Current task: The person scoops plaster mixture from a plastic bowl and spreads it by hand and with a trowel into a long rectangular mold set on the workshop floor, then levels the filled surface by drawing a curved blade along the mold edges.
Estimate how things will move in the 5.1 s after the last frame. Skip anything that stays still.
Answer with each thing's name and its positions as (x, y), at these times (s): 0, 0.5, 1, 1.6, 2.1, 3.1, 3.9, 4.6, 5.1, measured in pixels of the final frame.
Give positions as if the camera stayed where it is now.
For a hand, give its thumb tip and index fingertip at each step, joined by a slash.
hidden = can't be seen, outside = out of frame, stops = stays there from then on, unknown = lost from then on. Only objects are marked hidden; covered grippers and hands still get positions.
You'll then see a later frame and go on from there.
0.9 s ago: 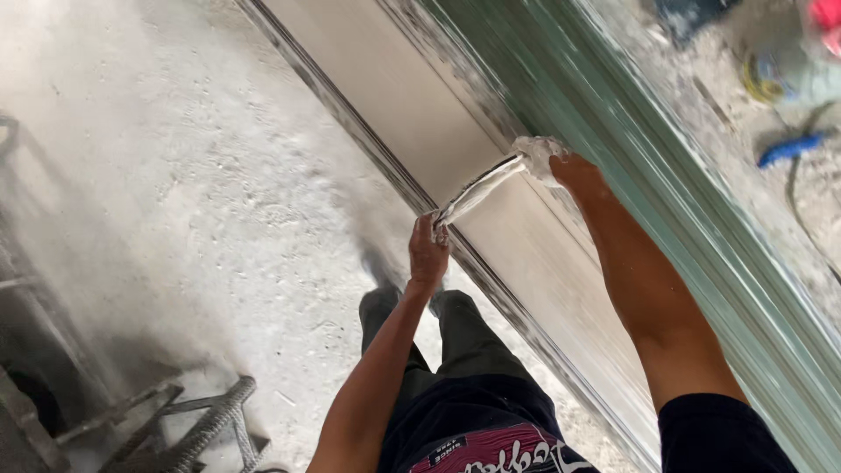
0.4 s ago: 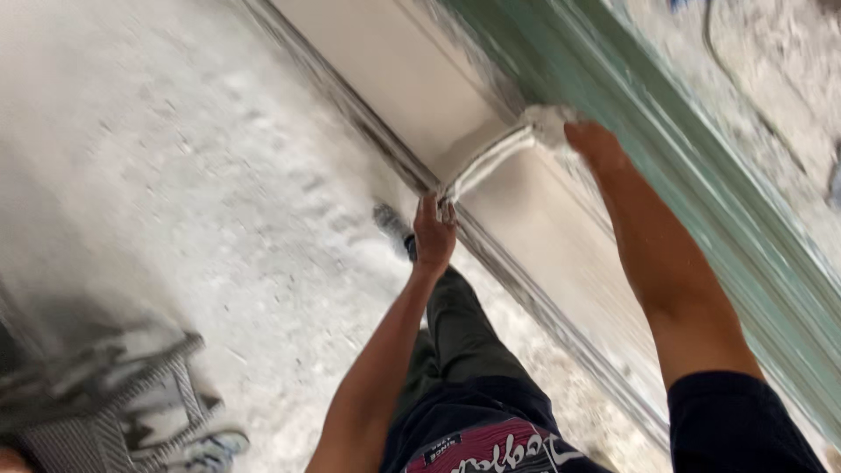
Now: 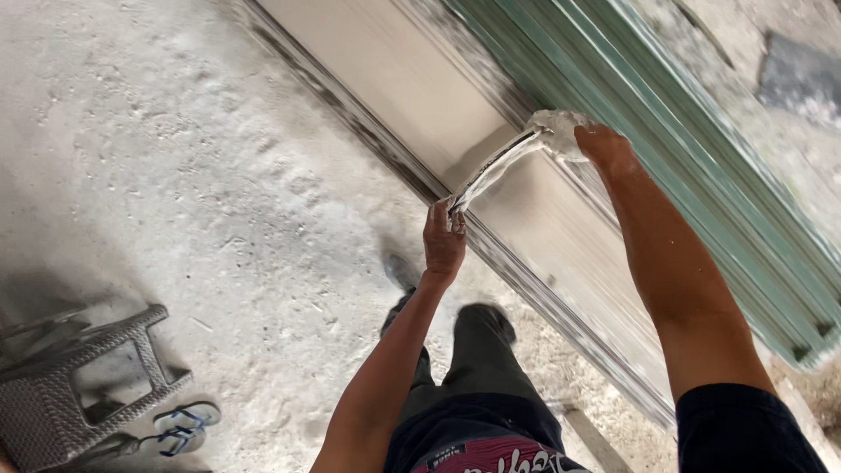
curved plaster-covered blade: (495, 163) (605, 281) (709, 396) (777, 436) (794, 322) (433, 134) (467, 153) (441, 119) (482, 160)
left hand: (459, 206)/(453, 191) (585, 332)/(580, 319) (681, 438)/(678, 427) (777, 465)/(764, 438) (759, 384)/(749, 361) (413, 213)/(402, 190) (427, 210)/(422, 192) (407, 159)/(399, 137) (451, 203)/(443, 189)
right hand: (561, 119)/(571, 118) (676, 242)/(673, 233) (759, 362)/(742, 347) (782, 443)/(772, 444) (794, 403)/(786, 399) (498, 180)/(477, 171) (529, 101)/(539, 82) (476, 59)/(475, 66) (520, 115)/(515, 122)

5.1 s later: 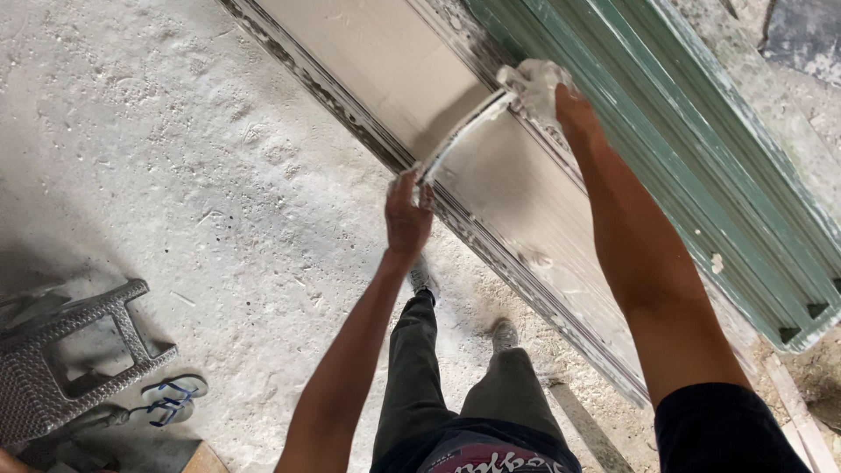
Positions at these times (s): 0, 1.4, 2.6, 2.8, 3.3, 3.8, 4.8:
curved plaster-covered blade: (463, 129) (708, 409) (598, 378) (552, 361) (522, 333) (514, 313) (217, 56)
left hand: (427, 176)/(419, 161) (681, 436)/(688, 420) (558, 463)/(547, 441) (517, 455)/(513, 429) (498, 417)/(488, 393) (494, 401)/(482, 377) (226, 169)/(218, 152)
right hand: (505, 77)/(500, 86) (704, 409)/(705, 388) (640, 416)/(630, 412) (682, 440)/(682, 441) (579, 278)/(588, 264) (645, 371)/(657, 348) outside

